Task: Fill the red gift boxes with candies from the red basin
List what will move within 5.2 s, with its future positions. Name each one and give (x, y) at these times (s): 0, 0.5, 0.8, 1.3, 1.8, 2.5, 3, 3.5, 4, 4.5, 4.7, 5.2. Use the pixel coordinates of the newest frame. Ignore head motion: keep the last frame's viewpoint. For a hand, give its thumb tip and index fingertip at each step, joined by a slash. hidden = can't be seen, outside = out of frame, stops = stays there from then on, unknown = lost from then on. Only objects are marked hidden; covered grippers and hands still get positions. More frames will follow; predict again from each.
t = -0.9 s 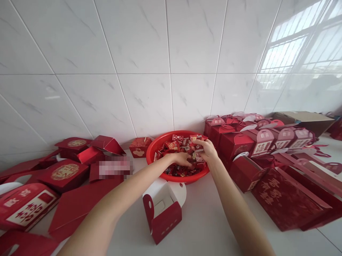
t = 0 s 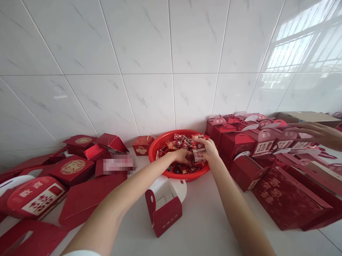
small red gift box with rounded flaps: (166, 210) (166, 210) (166, 210) (166, 210) (164, 212) (158, 221) (159, 227) (159, 229) (158, 228) (161, 228) (162, 229) (171, 227)
handful of red wrapped candies: (199, 149) (199, 146) (198, 145) (197, 143) (169, 168) (153, 217) (153, 217) hidden hidden hidden hidden hidden
left hand: (189, 165)/(192, 161) (192, 166)/(197, 162) (193, 165)/(196, 163) (178, 154)/(185, 145) (154, 196)/(153, 197) (145, 215)/(145, 206) (143, 224)/(145, 213) (138, 229)/(150, 215) (154, 223)/(160, 206) (159, 224)/(165, 200) (166, 228)/(171, 200) (178, 210)/(168, 199)
right hand: (194, 140)/(199, 138) (193, 139)/(199, 138) (193, 140)/(198, 138) (191, 137)/(196, 137) (155, 182)/(161, 178) (141, 187)/(150, 191) (166, 222)/(169, 196) (177, 210)/(177, 196) (166, 202)/(162, 195) (164, 220)/(166, 207) (166, 222)/(168, 204) (165, 234)/(171, 206)

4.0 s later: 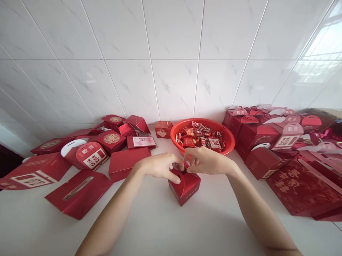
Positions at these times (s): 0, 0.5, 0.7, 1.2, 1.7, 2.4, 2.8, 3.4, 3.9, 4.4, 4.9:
small red gift box with rounded flaps: (184, 186) (186, 187) (186, 188) (194, 188) (209, 189) outside (319, 135) (318, 123) stops
left hand: (179, 184)/(183, 174) (183, 185)/(186, 171) (189, 189)/(190, 172) (198, 179)/(189, 171) (213, 189)/(210, 187) (195, 163)/(201, 153) (192, 162)/(197, 156) (188, 161)/(192, 154) (141, 140)/(140, 138) (114, 149)/(111, 148) unknown
right hand: (189, 171)/(186, 165) (187, 183)/(188, 176) (189, 185)/(189, 174) (188, 193)/(192, 175) (206, 190)/(206, 178) outside (305, 123)/(311, 123) (297, 111)/(303, 118) (211, 128)/(208, 125) (167, 215)/(162, 214) (169, 205)/(167, 206)

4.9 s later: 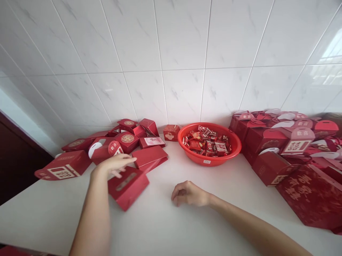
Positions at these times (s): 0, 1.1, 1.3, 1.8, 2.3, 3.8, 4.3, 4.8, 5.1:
red paper gift bag with oval window: hidden (169, 188) (181, 178) (185, 170) (187, 172) (199, 185) stops
right hand: (175, 203)/(173, 203) (191, 193)/(183, 175) (189, 194)/(186, 179) (197, 176)/(194, 173) (214, 142)/(212, 141) (218, 130)/(220, 130) (216, 130)/(215, 133) (214, 135)/(214, 134) (215, 134)/(216, 133)

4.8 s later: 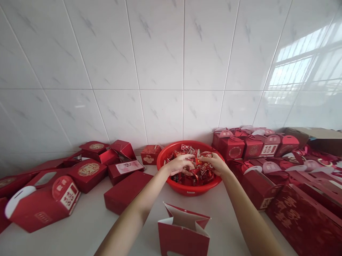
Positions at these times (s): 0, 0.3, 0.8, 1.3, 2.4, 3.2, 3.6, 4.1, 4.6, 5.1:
red paper gift bag with oval window: (184, 233) (184, 233) (184, 233) (184, 233) (184, 233) (188, 226) (189, 224) (190, 224) (189, 212) (187, 212)
bunch of red wrapped candies: (204, 161) (205, 161) (207, 159) (208, 160) (211, 156) (212, 171) (200, 185) (196, 191) (199, 173) (193, 181)
left hand: (195, 165)/(197, 157) (194, 171)/(199, 164) (188, 186)/(196, 185) (194, 177)/(194, 179) (176, 162)/(176, 149) (179, 195)/(185, 195) (180, 203)/(186, 186) (181, 202)/(184, 184) (179, 193)/(184, 186) (178, 194)/(184, 179)
right hand: (198, 158)/(198, 156) (199, 156)/(199, 155) (200, 155)/(201, 154) (200, 155)/(200, 153) (202, 153)/(203, 149) (199, 177)/(193, 170) (195, 186)/(186, 187) (188, 187)/(180, 188) (189, 167)/(190, 170) (185, 179)/(183, 184)

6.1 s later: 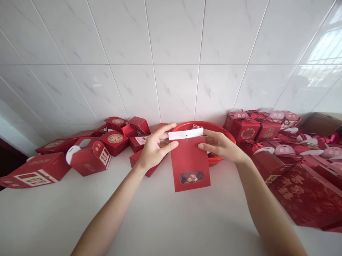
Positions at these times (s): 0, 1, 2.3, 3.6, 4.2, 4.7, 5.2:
red paper gift bag with oval window: (190, 161) (192, 162) (218, 130) outside (300, 197) (297, 197) (294, 196)
red paper gift bag with oval window: (140, 163) (140, 163) (140, 163) (140, 163) (140, 163) (148, 161) (140, 162)
bunch of red wrapped candies: (192, 177) (194, 174) (211, 144) outside (279, 203) hidden hidden
left hand: (180, 142)/(177, 127) (181, 143)/(180, 135) (205, 205)/(209, 206) (208, 217)/(211, 221) (203, 198)/(206, 200) (159, 159)/(151, 142) (140, 157)/(153, 142)
right hand: (199, 146)/(191, 138) (200, 138)/(197, 141) (240, 115)/(241, 127) outside (329, 197)/(326, 194) unknown

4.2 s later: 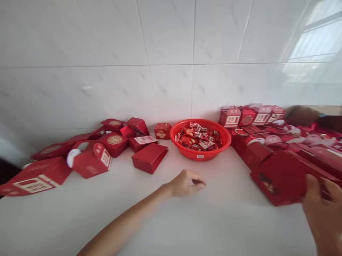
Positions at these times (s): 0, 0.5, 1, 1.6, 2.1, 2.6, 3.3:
red paper gift bag with oval window: (150, 158) (150, 159) (145, 159) (185, 170) (188, 177) (186, 179) (186, 179)
bunch of red wrapped candies: (268, 184) hidden hidden (262, 180) (262, 180) hidden hidden
left hand: (204, 187)/(207, 188) (160, 156)/(150, 141) (144, 154)/(154, 140) (173, 156)/(180, 150) (183, 150)/(181, 160) (174, 141)/(183, 150) (198, 156)/(199, 149)

